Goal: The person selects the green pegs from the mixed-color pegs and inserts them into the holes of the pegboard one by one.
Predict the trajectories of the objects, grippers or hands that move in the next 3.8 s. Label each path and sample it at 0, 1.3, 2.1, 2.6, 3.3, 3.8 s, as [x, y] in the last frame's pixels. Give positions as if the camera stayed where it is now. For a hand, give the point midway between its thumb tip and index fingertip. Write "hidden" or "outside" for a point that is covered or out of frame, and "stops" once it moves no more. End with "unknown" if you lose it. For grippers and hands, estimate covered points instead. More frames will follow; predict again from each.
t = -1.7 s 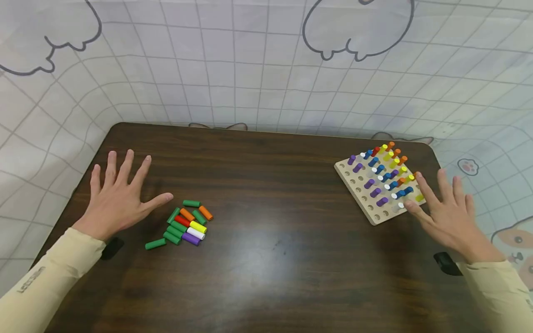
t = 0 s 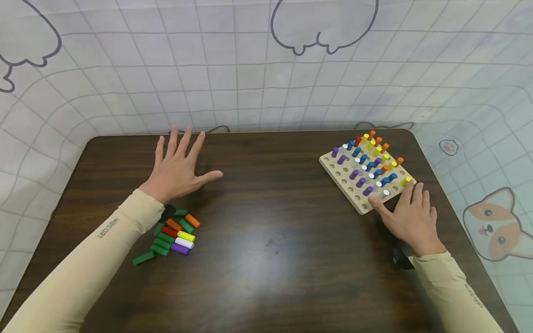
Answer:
wooden pegboard with colored pegs: [367, 173] [367, 173] [363, 173] [352, 175] [345, 173] [330, 172]
right hand: [387, 189] [374, 194] [373, 194] [367, 194] [360, 188] [348, 183]

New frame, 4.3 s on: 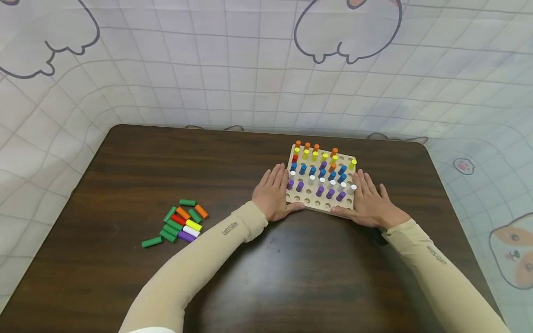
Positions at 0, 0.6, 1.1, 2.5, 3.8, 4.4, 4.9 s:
wooden pegboard with colored pegs: [321, 179] [306, 183] [294, 187] [276, 199] stops

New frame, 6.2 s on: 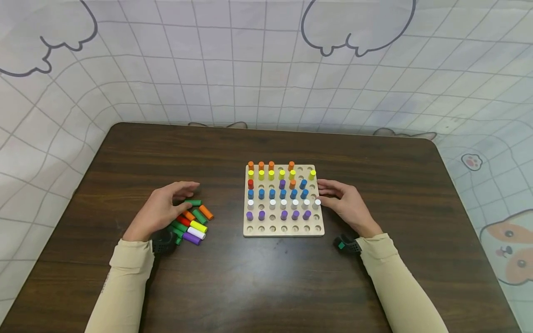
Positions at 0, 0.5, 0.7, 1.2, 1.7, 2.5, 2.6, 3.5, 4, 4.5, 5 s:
green peg: [193, 203] [195, 202] [196, 200] [195, 199] [198, 196] [207, 190] [208, 190] [227, 192] [241, 193] [253, 195] [259, 195]
left hand: [197, 195] [200, 196] [201, 196] [200, 196] [201, 192] [209, 189] [210, 189] [227, 192] [239, 193] [250, 195] [256, 196]

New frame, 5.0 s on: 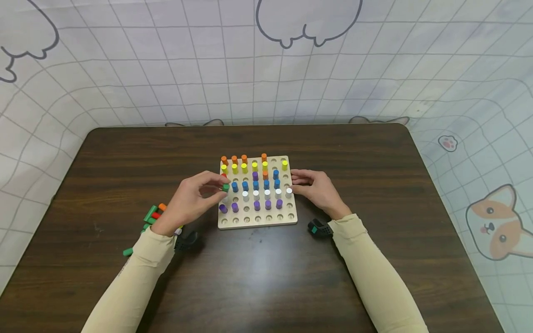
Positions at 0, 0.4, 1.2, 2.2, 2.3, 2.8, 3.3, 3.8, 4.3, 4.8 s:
green peg: [226, 188] [234, 189] [252, 196] [275, 205] [278, 206] [288, 214] [293, 215] stops
left hand: [228, 190] [235, 191] [254, 198] [277, 206] [279, 207] [289, 214] [293, 216] stops

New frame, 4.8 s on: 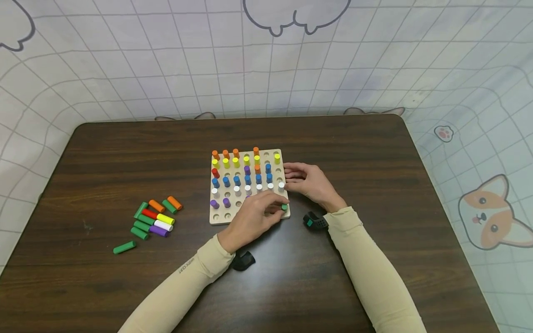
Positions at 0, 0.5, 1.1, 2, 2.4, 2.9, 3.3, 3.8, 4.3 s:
left hand: [286, 207] [284, 207] [281, 207] [266, 208] [254, 206] [240, 205] [227, 203] [206, 201] [187, 203]

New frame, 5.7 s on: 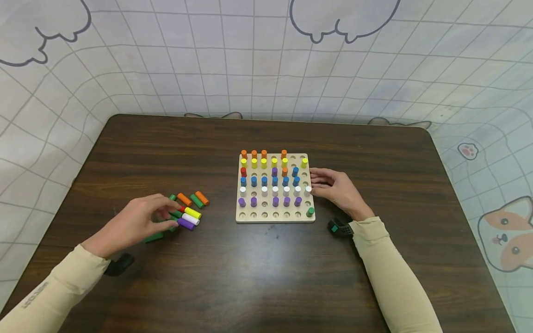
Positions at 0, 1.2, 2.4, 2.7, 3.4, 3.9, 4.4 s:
green peg: [153, 238] [153, 235] [168, 220] [180, 216] [204, 212] [223, 210] [239, 210]
left hand: [182, 218] [164, 233] [172, 220] [186, 217] [208, 213] [224, 211] [239, 212]

